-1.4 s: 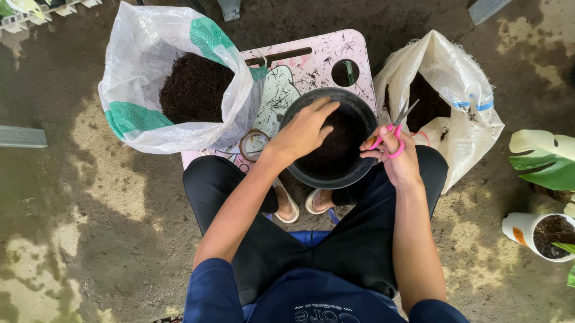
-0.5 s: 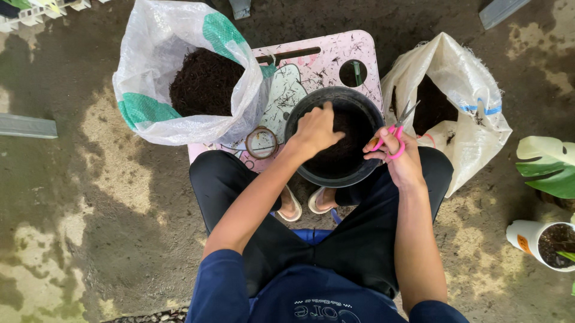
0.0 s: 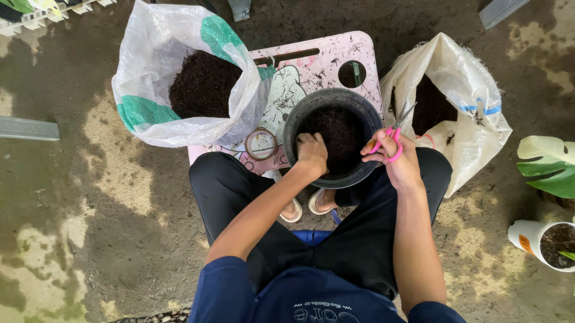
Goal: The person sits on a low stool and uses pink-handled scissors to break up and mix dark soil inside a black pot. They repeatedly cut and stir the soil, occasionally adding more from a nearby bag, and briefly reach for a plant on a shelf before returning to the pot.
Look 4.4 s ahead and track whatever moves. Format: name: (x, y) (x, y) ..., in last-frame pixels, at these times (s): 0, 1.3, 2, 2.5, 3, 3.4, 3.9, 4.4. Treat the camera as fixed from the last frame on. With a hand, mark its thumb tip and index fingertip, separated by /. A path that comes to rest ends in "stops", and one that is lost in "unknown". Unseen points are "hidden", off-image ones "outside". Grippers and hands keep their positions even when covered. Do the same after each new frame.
pink-handled scissors: (393, 135) (392, 135) (386, 136) (363, 145) (331, 148) (331, 149) (332, 150) (368, 142)
left hand: (320, 167)/(312, 140) (314, 138)/(309, 126) (339, 125)/(332, 122) (321, 126)/(321, 118) (323, 127)/(325, 120) (320, 129)/(322, 123) (314, 126)/(318, 120) (320, 159)/(309, 148)
right hand: (383, 131)/(374, 138) (380, 133)/(373, 140) (373, 134)/(368, 138) (351, 151)/(348, 154) (318, 155)/(325, 161) (317, 156)/(327, 162) (318, 157)/(327, 164) (362, 135)/(355, 146)

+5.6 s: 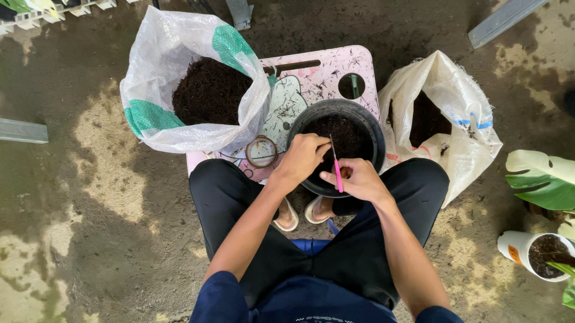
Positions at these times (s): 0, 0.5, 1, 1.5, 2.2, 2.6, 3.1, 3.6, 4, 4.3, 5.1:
pink-handled scissors: (336, 164) (398, 140) (382, 152) (339, 157) (344, 156) (338, 162) (337, 157) (405, 144) (390, 154) (387, 154) (359, 159)
left hand: (328, 147)/(329, 142) (331, 141)/(333, 131) (342, 129)/(340, 123) (332, 137)/(332, 133) (324, 130)/(324, 129) (325, 129)/(326, 126) (330, 137)/(330, 136) (321, 157)/(317, 153) (322, 161)/(323, 160) (327, 174)/(323, 167) (322, 140)/(320, 139)
right hand: (323, 176)/(333, 177) (396, 139)/(376, 148) (377, 146)/(365, 157) (325, 161)/(327, 165) (330, 157)/(332, 168) (324, 168)/(329, 173) (323, 164)/(332, 174) (415, 141)/(383, 151) (390, 146)/(373, 158) (382, 148)/(371, 162) (348, 166)/(346, 172)

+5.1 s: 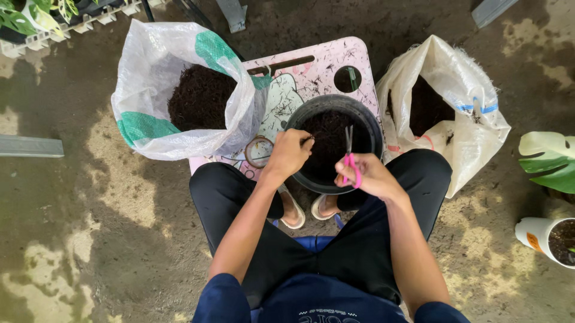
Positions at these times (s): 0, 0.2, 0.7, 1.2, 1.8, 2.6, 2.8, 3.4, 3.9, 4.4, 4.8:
pink-handled scissors: (349, 158) (339, 163) (344, 155) (331, 158) (336, 157) (337, 153) (331, 161) (330, 160) (338, 159) (383, 146) (357, 157)
left hand: (312, 140)/(311, 139) (312, 132)/(310, 134) (314, 135)/(313, 136) (321, 137)/(321, 137) (315, 129)/(318, 124) (320, 130)/(321, 128) (318, 132)/(321, 125) (322, 140)/(323, 138) (314, 140)/(314, 139) (314, 156)/(316, 155) (315, 141)/(313, 140)
right hand: (338, 165)/(338, 171) (327, 171)/(330, 179) (329, 157)/(333, 168) (317, 167)/(326, 173) (321, 166)/(328, 172) (320, 159)/(328, 167) (317, 171)/(328, 175) (317, 171)/(324, 175) (325, 165)/(329, 173) (384, 140)/(372, 157) (344, 162)/(345, 168)

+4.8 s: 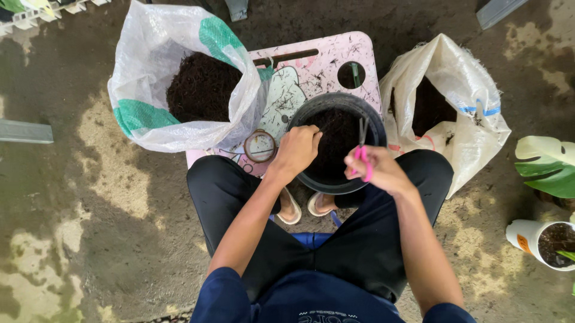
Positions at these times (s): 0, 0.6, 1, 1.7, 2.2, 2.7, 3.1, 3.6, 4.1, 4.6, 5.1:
pink-handled scissors: (361, 152) (340, 154) (364, 144) (394, 137) (391, 139) (353, 149) (340, 149) (342, 150) (377, 140) (376, 139) (354, 158)
left hand: (319, 134)/(317, 133) (329, 137)/(327, 139) (314, 145)/(313, 140) (336, 145)/(338, 115) (330, 134)/(332, 127) (327, 122)/(327, 116) (330, 129)/(330, 123) (319, 130)/(318, 126) (328, 144)/(336, 134) (307, 147)/(309, 144) (312, 142)/(315, 137)
right hand: (349, 156)/(348, 162) (327, 165)/(337, 169) (352, 149)/(351, 155) (391, 132)/(377, 147) (383, 134)/(373, 149) (337, 160)/(348, 161) (325, 158)/(334, 162) (328, 159)/(337, 166) (375, 134)/(361, 145) (369, 136)/(360, 147) (342, 164)/(343, 170)

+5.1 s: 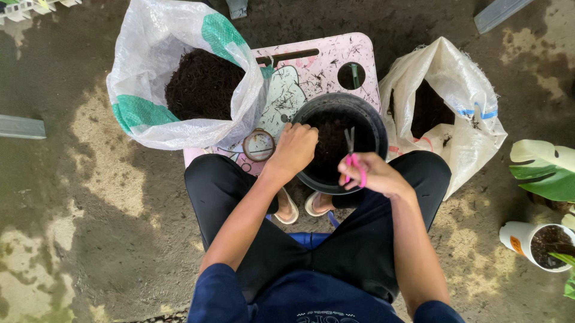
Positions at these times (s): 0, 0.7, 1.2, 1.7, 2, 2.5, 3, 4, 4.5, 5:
pink-handled scissors: (352, 159) (352, 154) (353, 154) (352, 155) (344, 158) stops
left hand: (310, 143)/(313, 138) (320, 153)/(321, 134) (309, 151)/(312, 142) (326, 132)/(327, 122) (332, 127)/(334, 121) (330, 132)/(332, 128) (327, 133)/(329, 130) (328, 138)/(332, 136) (329, 139)/(332, 137) (332, 132)/(333, 128)
right hand: (341, 165)/(341, 171) (339, 160)/(340, 165) (340, 159)/(342, 164) (338, 163)/(341, 167) (330, 169)/(340, 174) stops

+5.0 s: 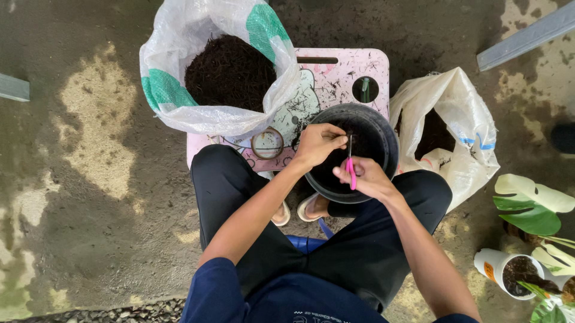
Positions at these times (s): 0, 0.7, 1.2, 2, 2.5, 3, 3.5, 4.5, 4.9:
pink-handled scissors: (350, 162) (351, 161) (354, 160) (348, 162) (368, 156) (382, 153) (345, 172) (374, 160) (349, 164)
left hand: (344, 139)/(345, 134) (342, 143)/(342, 141) (340, 142)/(341, 131) (344, 144)/(344, 141) (321, 145)/(332, 137) (317, 152)/(316, 152) (340, 141)/(339, 140) (335, 135)/(335, 129) (343, 143)/(344, 131)
right hand: (336, 171)/(342, 174) (338, 170)/(345, 176) (340, 168)/(344, 174) (335, 170)/(341, 174) (356, 158)/(350, 164) (373, 151)/(364, 160) (332, 181)/(336, 186) (362, 164)/(355, 167) (335, 174)/(344, 177)

